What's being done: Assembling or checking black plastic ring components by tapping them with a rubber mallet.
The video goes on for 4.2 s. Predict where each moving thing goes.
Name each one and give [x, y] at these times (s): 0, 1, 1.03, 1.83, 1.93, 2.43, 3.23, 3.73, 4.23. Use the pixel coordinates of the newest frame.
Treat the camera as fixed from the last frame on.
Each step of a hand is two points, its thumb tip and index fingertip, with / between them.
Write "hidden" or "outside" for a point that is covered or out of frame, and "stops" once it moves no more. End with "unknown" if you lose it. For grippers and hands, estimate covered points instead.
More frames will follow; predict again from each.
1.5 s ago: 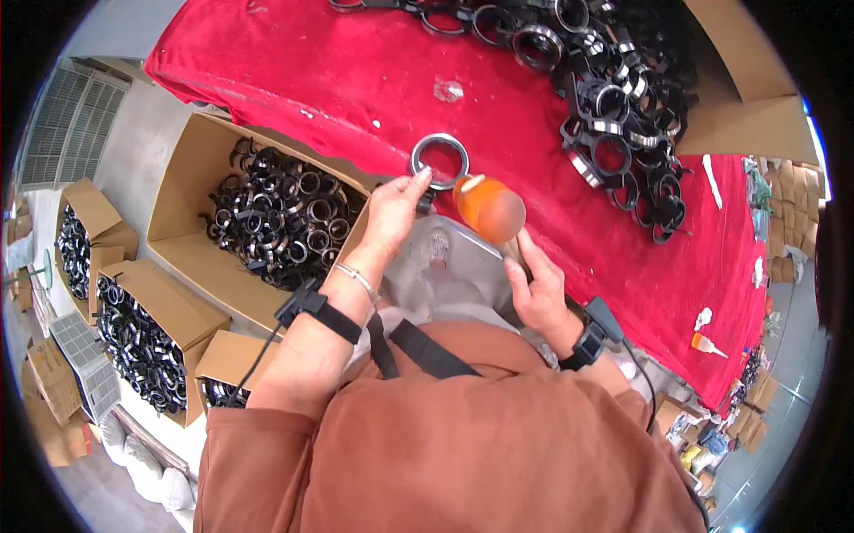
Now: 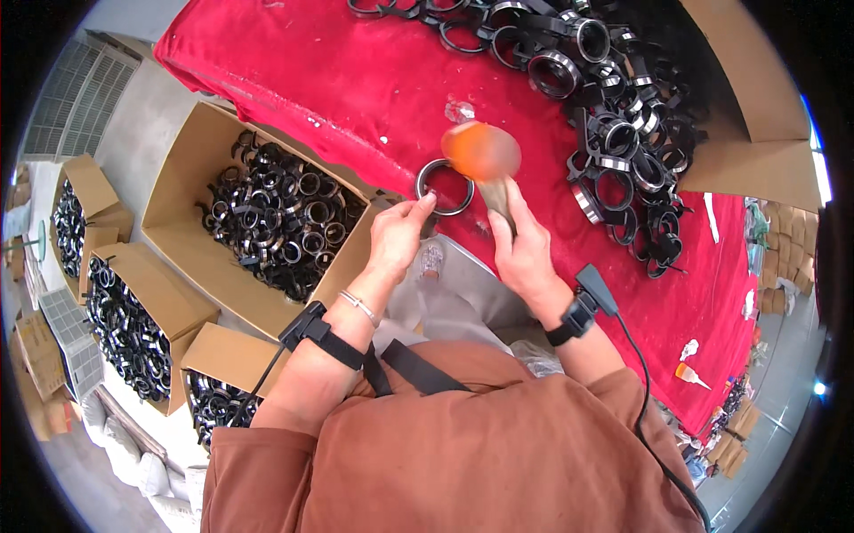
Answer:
orange rubber mallet: [484, 160] [522, 255] [523, 258] [556, 276] [558, 262] [520, 197] [458, 133] [515, 146] [546, 203]
black ring with metal insert: [444, 187] [330, 199] [307, 204] hidden hidden hidden hidden hidden hidden
black ring with metal insert: [587, 203] [587, 203] [587, 203] [567, 185] [492, 164] [438, 178] [443, 179] [444, 175] [435, 180]
left hand: [431, 201]/[431, 214] [320, 217]/[328, 220] [309, 217]/[309, 215] [536, 178]/[530, 171] [470, 172]/[454, 168] [413, 186]/[425, 209] [423, 184]/[428, 204] [420, 182]/[425, 204] [415, 187]/[419, 209]
right hand: [496, 214]/[505, 174] [531, 303]/[544, 266] [531, 307]/[544, 271] [551, 323]/[555, 301] [554, 310]/[557, 286] [521, 258]/[530, 223] [479, 194]/[488, 154] [527, 209]/[540, 173] [530, 268]/[541, 232]

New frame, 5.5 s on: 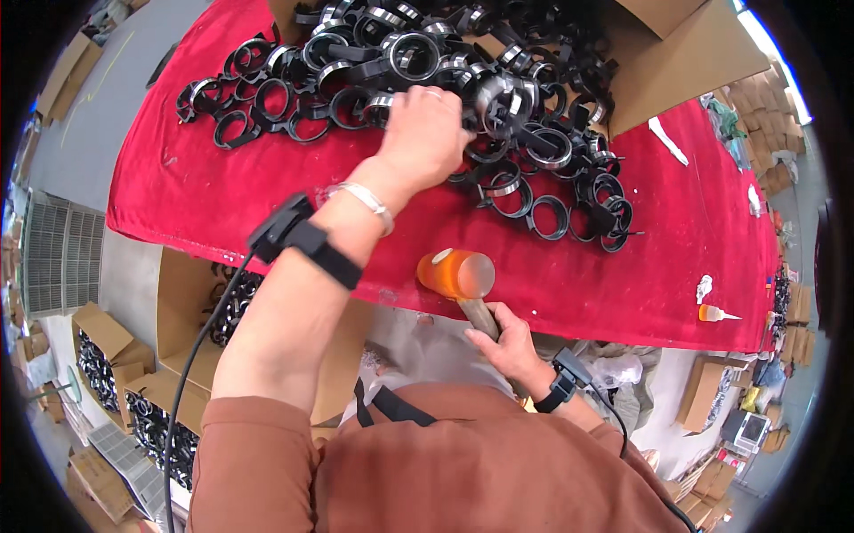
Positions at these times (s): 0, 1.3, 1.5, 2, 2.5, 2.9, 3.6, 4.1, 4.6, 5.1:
orange rubber mallet: [460, 280] [378, 207] [327, 232] [349, 224] [323, 210] [358, 196] [348, 219] [342, 195] [343, 231] [439, 290]
black ring with metal insert: [500, 104] [338, 264] [345, 260] [348, 265] [339, 269] [337, 272] [339, 266] [336, 270] [337, 269] [243, 323]
left hand: [460, 137]/[444, 120] [332, 275]/[345, 294] [334, 270]/[350, 285] [334, 274]/[348, 289] [328, 276]/[340, 288] [325, 278]/[338, 292] [330, 276]/[341, 291] [326, 279]/[339, 290] [325, 276]/[340, 293] [241, 328]/[233, 324]
right hand: [469, 335]/[477, 310] [404, 290]/[396, 237] [365, 275]/[355, 236] [391, 270]/[380, 226] [374, 258]/[361, 212] [395, 264]/[389, 214] [390, 265]/[383, 223] [374, 267]/[370, 218] [380, 280]/[378, 235] [465, 338]/[467, 296]

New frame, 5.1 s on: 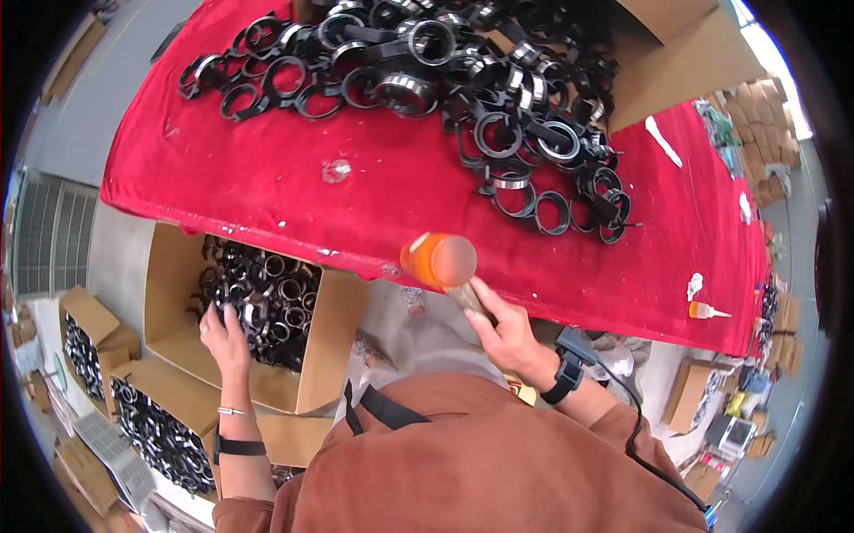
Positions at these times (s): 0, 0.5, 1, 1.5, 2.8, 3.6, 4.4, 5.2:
orange rubber mallet: [443, 266] [472, 294] [449, 244] [450, 240] [421, 166] [476, 268] [533, 255] [420, 230]
black ring with metal insert: [507, 180] [510, 162] [343, 252] [346, 246] [351, 247] [237, 312] hidden hidden
black ring with metal insert: hidden hidden hidden hidden hidden hidden [477, 184] [348, 237]
left hand: [235, 305]/[226, 301] [466, 174]/[464, 165] [333, 283]/[342, 290] [335, 255]/[348, 273] [343, 254]/[354, 271] [230, 312]/[217, 302] [466, 210]/[462, 194] [330, 255]/[347, 267]
right hand: [469, 315]/[472, 273] [493, 341]/[496, 305] [468, 298]/[469, 262] [449, 310]/[448, 267] [432, 248]/[433, 199] [492, 324]/[497, 292] [540, 291]/[528, 293] [435, 289]/[439, 279]

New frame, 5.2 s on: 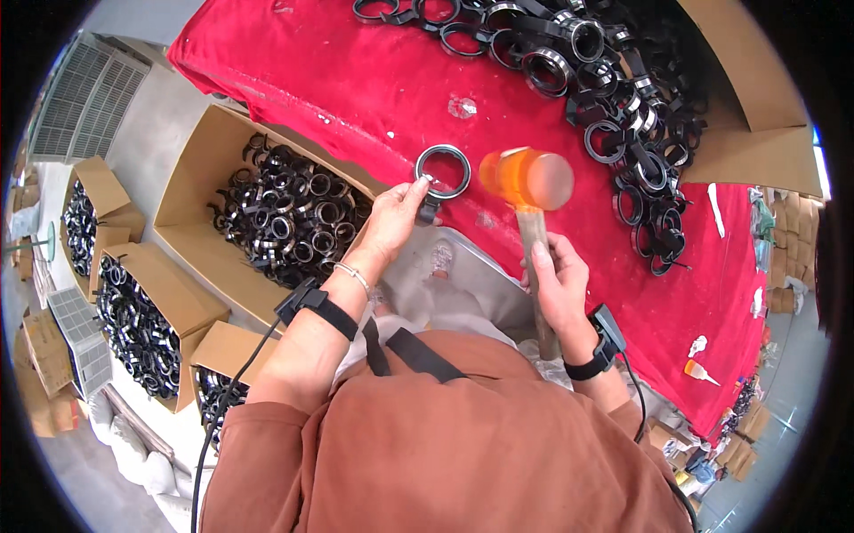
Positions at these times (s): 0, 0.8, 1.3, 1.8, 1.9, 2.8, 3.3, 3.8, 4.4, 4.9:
orange rubber mallet: [527, 191] [430, 122] [490, 126] [510, 102] [547, 125] [558, 240] [684, 306] [673, 216] [631, 138] [692, 190]
black ring with metal insert: [442, 172] [448, 169] [451, 173] [448, 178] [442, 179] [302, 201] hidden hidden hidden hidden
pile of black plastic rings: [618, 107] [618, 107] [618, 107] [618, 107] [618, 107] [618, 107] [618, 107] [618, 100] [572, 69] [571, 63]
left hand: [424, 182]/[431, 201] [428, 170]/[435, 192] [432, 178]/[436, 195] [424, 180]/[432, 196] [419, 180]/[425, 198] [273, 201]/[269, 203] [572, 231]/[598, 193] [584, 250]/[609, 188] [504, 121]/[512, 89] [458, 104]/[448, 62]
right hand: [526, 250]/[525, 243] [471, 182]/[473, 147] [519, 183]/[525, 145] [520, 171]/[527, 133] [537, 196]/[550, 159] [553, 292]/[559, 269] [669, 316]/[659, 313] [662, 224]/[653, 230] [605, 126]/[602, 143] [668, 185]/[667, 198]

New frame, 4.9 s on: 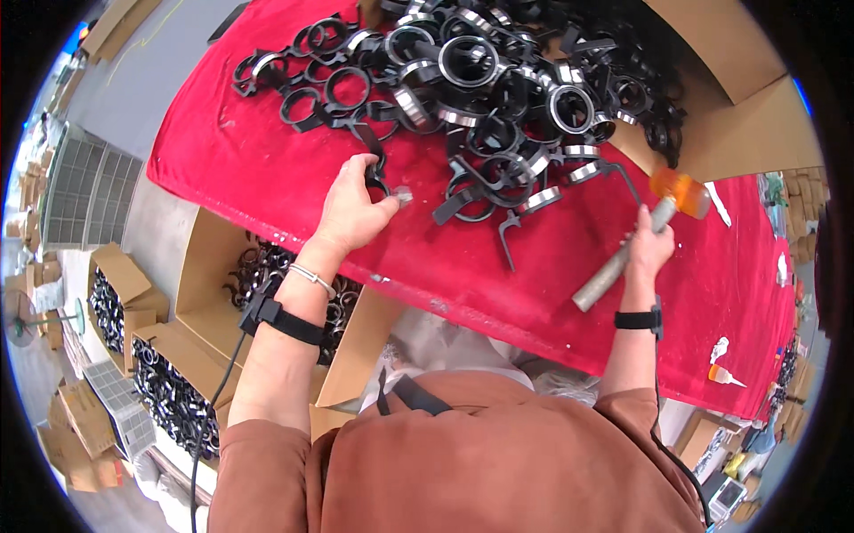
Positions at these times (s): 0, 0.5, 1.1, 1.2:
orange rubber mallet: [671, 204] [460, 216] [394, 229] [400, 223]
black ring with metal insert: [375, 171] [408, 286] [398, 312] [391, 298]
left hand: [388, 198]/[369, 157] [366, 251]/[370, 221] [382, 331]/[377, 319] [379, 321]/[374, 312]
right hand: [643, 206]/[645, 220] [429, 287]/[448, 271] [406, 311]/[429, 280] [408, 302]/[435, 276]

